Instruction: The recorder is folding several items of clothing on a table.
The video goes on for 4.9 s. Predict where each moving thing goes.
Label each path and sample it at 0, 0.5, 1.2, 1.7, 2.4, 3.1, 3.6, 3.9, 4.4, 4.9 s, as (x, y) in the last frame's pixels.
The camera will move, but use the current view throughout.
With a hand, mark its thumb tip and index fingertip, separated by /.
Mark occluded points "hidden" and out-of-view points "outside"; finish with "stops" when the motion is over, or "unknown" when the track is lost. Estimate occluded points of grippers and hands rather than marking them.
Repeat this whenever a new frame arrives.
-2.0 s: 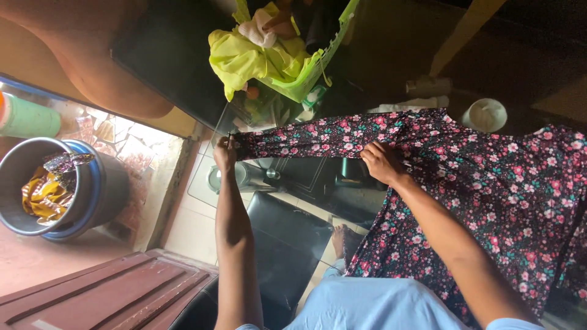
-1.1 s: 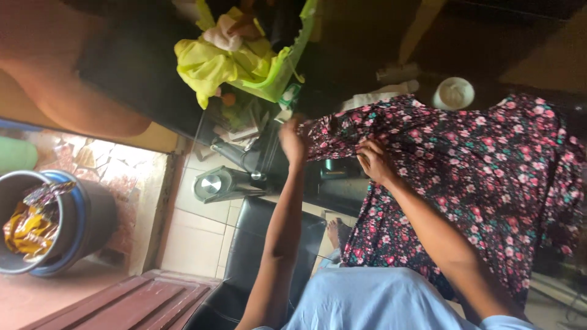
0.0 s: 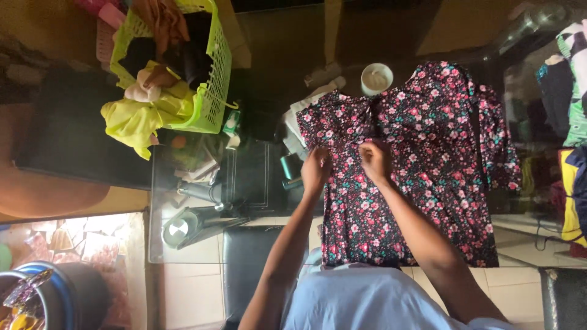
black floral long-sleeved dress: (408, 170) (401, 166) (378, 163) (363, 173) (346, 173) (376, 175) (389, 177) (360, 181) (356, 179) (373, 183)
left hand: (332, 154)/(325, 149) (325, 215)/(321, 211) (301, 210)/(294, 199) (312, 164)/(304, 151) (363, 183)/(354, 157) (440, 138)/(431, 127) (389, 102)/(414, 97) (379, 115)/(372, 115) (400, 112)/(397, 108) (525, 80)/(523, 74)
right hand: (359, 146)/(358, 145) (329, 101)/(325, 89) (306, 103)/(309, 84) (394, 151)/(400, 144) (517, 118)/(521, 115) outside (476, 88)/(471, 68) (448, 112)/(451, 105) (472, 119)/(476, 116) (558, 94)/(571, 81)

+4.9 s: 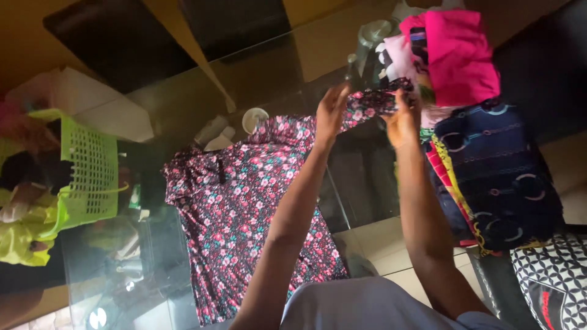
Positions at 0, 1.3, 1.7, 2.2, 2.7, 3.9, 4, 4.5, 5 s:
black floral long-sleeved dress: (252, 215) (272, 206) (266, 200) (256, 208) (258, 208) (267, 213) (269, 213) (271, 202) (272, 191)
left hand: (350, 94)/(351, 87) (257, 100)/(257, 102) (264, 102)/(259, 100) (299, 100)/(303, 101) (314, 121)/(314, 107) (206, 173)/(199, 163) (210, 163)/(202, 152) (208, 165)/(187, 153) (211, 221)/(202, 220)
right hand: (386, 97)/(395, 83) (412, 81)/(430, 66) (408, 70)/(427, 56) (378, 84)/(383, 78) (342, 129)/(346, 117) (279, 123)/(280, 122) (276, 123)/(278, 117) (260, 133)/(261, 114) (189, 188)/(180, 165)

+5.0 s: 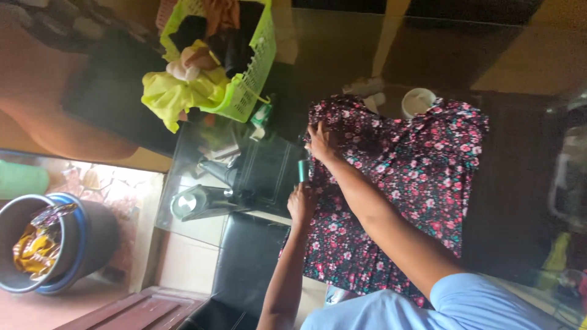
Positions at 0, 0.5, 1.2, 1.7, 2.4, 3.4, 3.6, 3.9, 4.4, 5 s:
black floral long-sleeved dress: (390, 192) (398, 210) (416, 226) (422, 231) (416, 218) (422, 221) (425, 225) (429, 221) (432, 223) (433, 225)
left hand: (315, 188)/(307, 182) (402, 199)/(394, 183) (419, 256)/(410, 237) (398, 305)/(395, 296) (388, 280)/(382, 251) (409, 264)/(400, 240) (423, 262)/(410, 232) (430, 253)/(412, 222) (439, 247)/(418, 216) (425, 241)/(414, 213)
right hand: (305, 145)/(308, 119) (394, 129)/(399, 121) (426, 210)/(433, 192) (426, 230)/(438, 222) (437, 262)/(449, 255) (426, 210)/(444, 193) (433, 179)/(448, 161) (441, 163)/(454, 147) (421, 152)/(432, 130) (428, 173)/(445, 156)

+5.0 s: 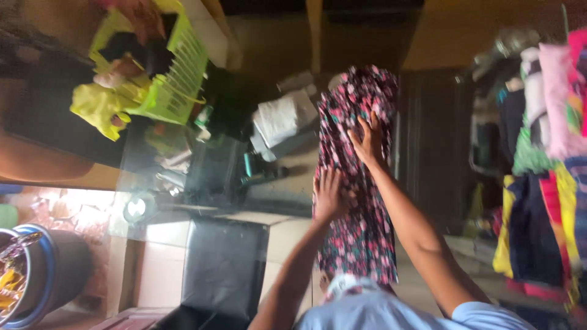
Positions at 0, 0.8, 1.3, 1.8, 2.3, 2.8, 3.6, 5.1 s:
black floral long-sleeved dress: (356, 179) (358, 190) (355, 219) (359, 247) (352, 198) (357, 178) (356, 178) (342, 166)
left hand: (350, 193)/(336, 169) (337, 272)/(324, 247) (332, 292)/(329, 293) (318, 287)/(321, 283) (298, 174)/(295, 171) (314, 87)/(311, 84) (336, 100)/(328, 97) (312, 238)/(313, 228)
right hand: (348, 132)/(359, 114) (380, 271)/(399, 254) (376, 303)/(377, 286) (413, 303)/(409, 285) (411, 182)/(416, 180) (393, 90)/(402, 95) (368, 100)/(377, 84) (376, 235)/(367, 219)

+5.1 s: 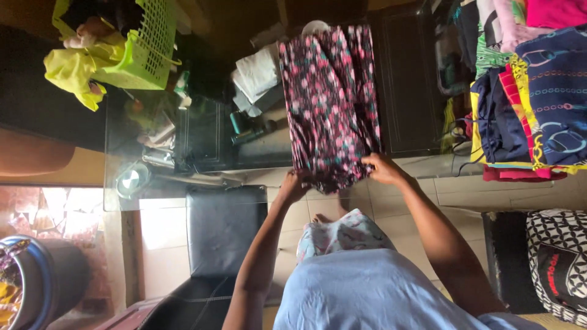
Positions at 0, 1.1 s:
left hand: (313, 185)/(312, 175) (298, 174)/(307, 164)
right hand: (372, 172)/(361, 159) (361, 166)/(348, 156)

